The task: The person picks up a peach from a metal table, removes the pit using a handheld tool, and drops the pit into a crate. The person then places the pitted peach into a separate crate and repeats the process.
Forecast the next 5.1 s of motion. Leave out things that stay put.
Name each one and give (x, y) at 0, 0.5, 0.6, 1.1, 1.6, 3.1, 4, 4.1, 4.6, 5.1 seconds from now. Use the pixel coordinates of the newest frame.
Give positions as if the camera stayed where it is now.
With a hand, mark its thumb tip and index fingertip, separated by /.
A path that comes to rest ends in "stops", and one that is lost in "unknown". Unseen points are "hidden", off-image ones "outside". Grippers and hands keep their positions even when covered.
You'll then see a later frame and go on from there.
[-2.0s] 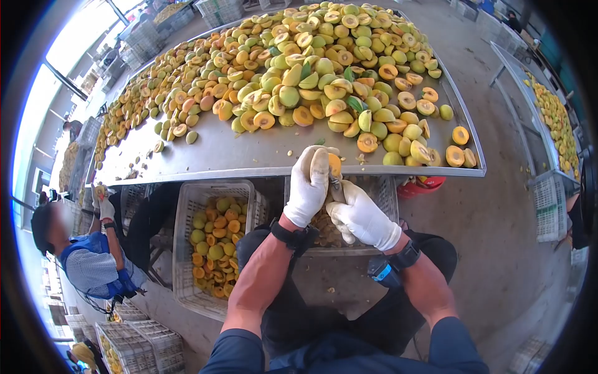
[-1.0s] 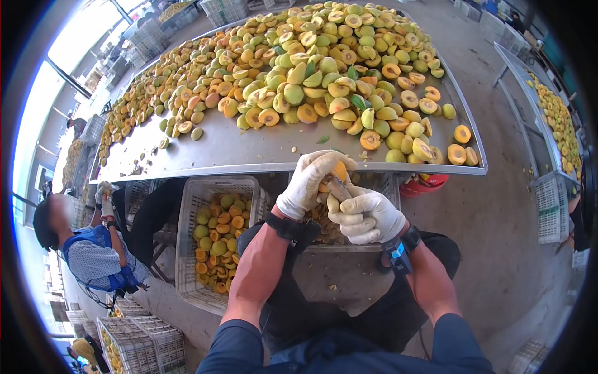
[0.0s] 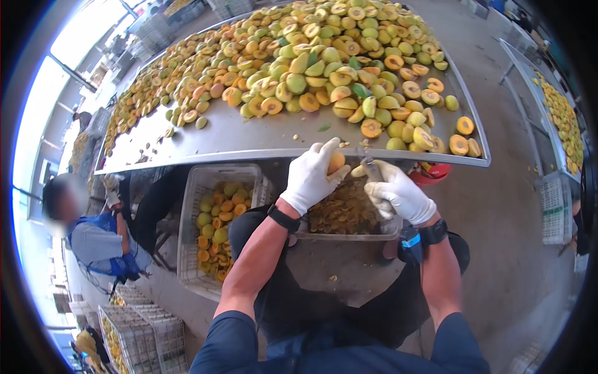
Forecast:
metal pitting tool: (372, 170) (354, 183) (350, 179) (361, 190) (368, 198) (341, 156) (340, 171) (338, 171) (330, 172) (324, 181)
orange peach half: (335, 163) (217, 253) hidden hidden hidden hidden hidden hidden hidden hidden
yellow-green peach half: (371, 128) (371, 128) (371, 128) (371, 128) (377, 104) (328, 167) (313, 158) (316, 159) (321, 161) (317, 167)
left hand: (342, 164)/(333, 140) (212, 226)/(198, 230) (220, 212)/(209, 213) (379, 130)/(356, 130) (389, 131)/(373, 122) (321, 159)/(334, 136) (301, 144)/(325, 143) (302, 145)/(325, 144) (307, 146)/(326, 145) (309, 152)/(325, 154)
right hand: (368, 188)/(358, 177) (354, 200)/(352, 187) (357, 202)/(357, 190) (379, 212)/(377, 209) (385, 209)/(381, 200) (339, 165)/(343, 157) (338, 183)/(346, 173) (336, 182)/(345, 171) (327, 182)/(334, 172) (327, 191)/(331, 180)

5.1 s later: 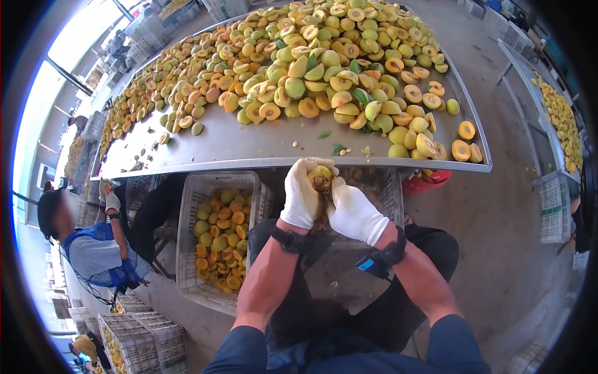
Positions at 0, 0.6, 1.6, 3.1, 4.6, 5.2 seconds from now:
metal pitting tool: (326, 192) (324, 193) (335, 184) (353, 191) (351, 181) (336, 185)
left hand: (311, 162)/(328, 164) (323, 162)/(324, 153) (318, 156)/(331, 154) (319, 163)/(334, 162) (280, 106)/(277, 104) (307, 132)/(295, 133)
right hand: (329, 202)/(334, 190) (324, 207)/(326, 194) (328, 202)/(332, 204) (355, 211)/(339, 209) (349, 195)/(345, 180) (341, 199)/(346, 188)

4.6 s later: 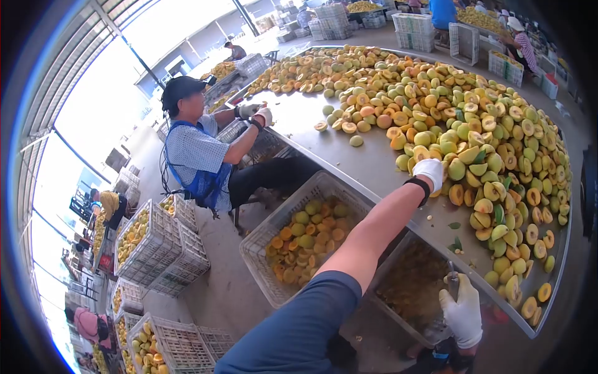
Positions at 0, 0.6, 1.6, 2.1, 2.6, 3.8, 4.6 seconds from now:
metal pitting tool: (452, 283) (441, 279) (443, 263) (438, 266) (429, 269) (474, 272) (436, 260)
large orange peach half: hidden (438, 216) (441, 243) (439, 248) (441, 244) (436, 252) (436, 247)
left hand: (437, 176)/(434, 172) (446, 217)/(436, 209) (441, 222)/(457, 244) (438, 224)/(455, 227) (437, 221)/(452, 236) (439, 234)/(451, 238) (428, 231)/(448, 219)
right hand: (444, 293)/(449, 280) (436, 292)/(445, 285) (439, 272)/(447, 266) (436, 277)/(445, 270) (426, 282)/(434, 278) (460, 277)/(459, 272) (430, 273)/(440, 269)

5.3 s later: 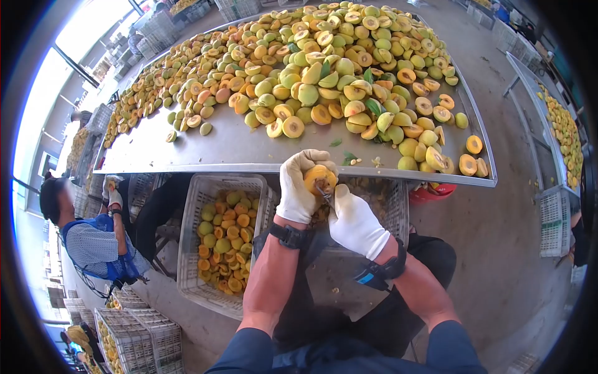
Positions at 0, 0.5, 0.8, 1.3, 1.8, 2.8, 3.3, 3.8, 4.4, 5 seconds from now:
metal pitting tool: (328, 196) (328, 195) (329, 199) (333, 199) (355, 201) hidden hidden (343, 190) (348, 181) (351, 182)
large orange peach half: (320, 180) (321, 176) (325, 180) (327, 178) (297, 177) hidden hidden hidden hidden hidden
pale yellow peach half: (293, 127) (293, 127) (293, 127) (293, 127) (293, 127) (296, 125) (299, 145) (303, 174) (333, 185) (330, 178)
left hand: (310, 163)/(322, 155) (307, 164)/(317, 160) (314, 166)/(321, 167) (318, 157)/(326, 160) (286, 160)/(296, 157) (296, 124)/(284, 120) (313, 143)/(305, 139) (298, 161)/(314, 158) (319, 170)/(347, 153) (308, 167)/(333, 152)
right hand: (332, 209)/(337, 197) (329, 209)/(333, 196) (332, 215)/(335, 203) (332, 223)/(332, 219) (363, 220)/(353, 202) (365, 229)/(349, 196) (369, 225)/(352, 196) (345, 207)/(347, 173) (344, 188)/(351, 175) (348, 195)/(354, 183)

